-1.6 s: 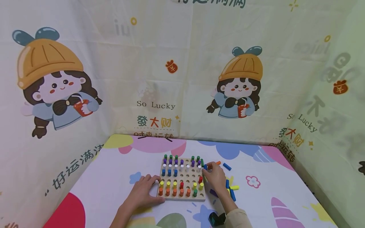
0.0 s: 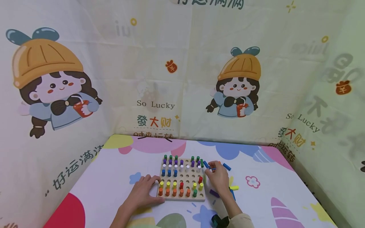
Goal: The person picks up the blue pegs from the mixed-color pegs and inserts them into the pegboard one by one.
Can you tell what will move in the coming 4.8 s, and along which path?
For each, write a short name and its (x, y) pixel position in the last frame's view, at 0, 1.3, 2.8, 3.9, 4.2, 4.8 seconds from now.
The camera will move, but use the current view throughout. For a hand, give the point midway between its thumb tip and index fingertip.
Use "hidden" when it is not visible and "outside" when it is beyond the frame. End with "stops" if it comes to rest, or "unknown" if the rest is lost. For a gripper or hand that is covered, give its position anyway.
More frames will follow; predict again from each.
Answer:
blue peg: (206, 165) (194, 167) (184, 175) (182, 173) stops
right hand: (208, 169) (196, 171) (184, 177) (183, 174) (186, 175) (196, 178)

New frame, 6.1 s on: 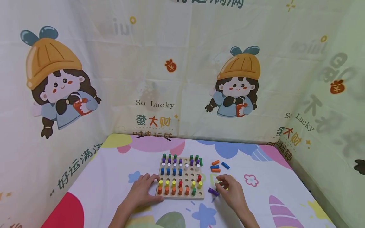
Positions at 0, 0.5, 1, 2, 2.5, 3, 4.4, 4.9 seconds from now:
blue peg: hidden hidden hidden (232, 192) (232, 190) (230, 186) (212, 178) (205, 176)
right hand: (217, 184) (224, 188) (230, 191) (233, 198) (234, 196) (233, 192) (214, 183) (207, 181)

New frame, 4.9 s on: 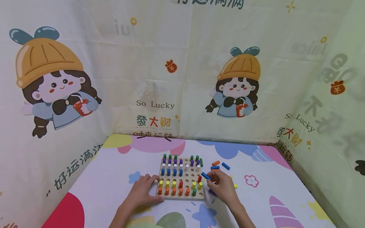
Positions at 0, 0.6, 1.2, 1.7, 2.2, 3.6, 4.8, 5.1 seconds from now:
blue peg: (205, 176) (200, 175) (195, 172) (191, 171) (188, 173) stops
right hand: (207, 181) (201, 180) (196, 177) (192, 175) (189, 175) (188, 175) (204, 180) (210, 181)

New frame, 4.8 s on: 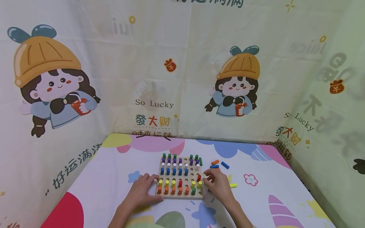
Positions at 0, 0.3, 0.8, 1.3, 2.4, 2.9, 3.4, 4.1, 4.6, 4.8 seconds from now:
blue peg: hidden hidden hidden (225, 182) (223, 181) (223, 180) (222, 177) (216, 174) (212, 172) (209, 172)
right hand: (204, 180) (209, 180) (219, 182) (224, 184) (225, 186) (226, 184) (224, 182) (218, 179) (213, 177) (211, 176)

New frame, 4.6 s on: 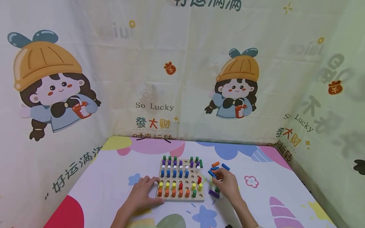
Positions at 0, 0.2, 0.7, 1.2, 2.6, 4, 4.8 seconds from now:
blue peg: (212, 174) (210, 173) (204, 173) (200, 173) (193, 174) stops
right hand: (213, 178) (212, 178) (207, 177) (202, 175) (193, 174) (213, 170) (219, 169)

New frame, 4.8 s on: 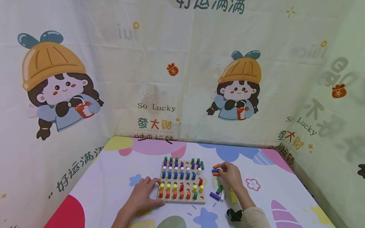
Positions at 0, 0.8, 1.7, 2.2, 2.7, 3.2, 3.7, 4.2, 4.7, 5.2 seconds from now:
blue peg: (216, 170) (216, 171) (214, 171) (214, 171) (212, 173) (206, 177) (203, 177) (201, 178) stops
orange peg: (216, 174) (217, 179) (219, 185) (219, 185) (219, 185) hidden hidden hidden hidden hidden
right hand: (221, 171) (219, 174) (217, 176) (216, 176) (214, 178) (209, 181) (205, 181) (203, 179) (200, 176) (201, 176)

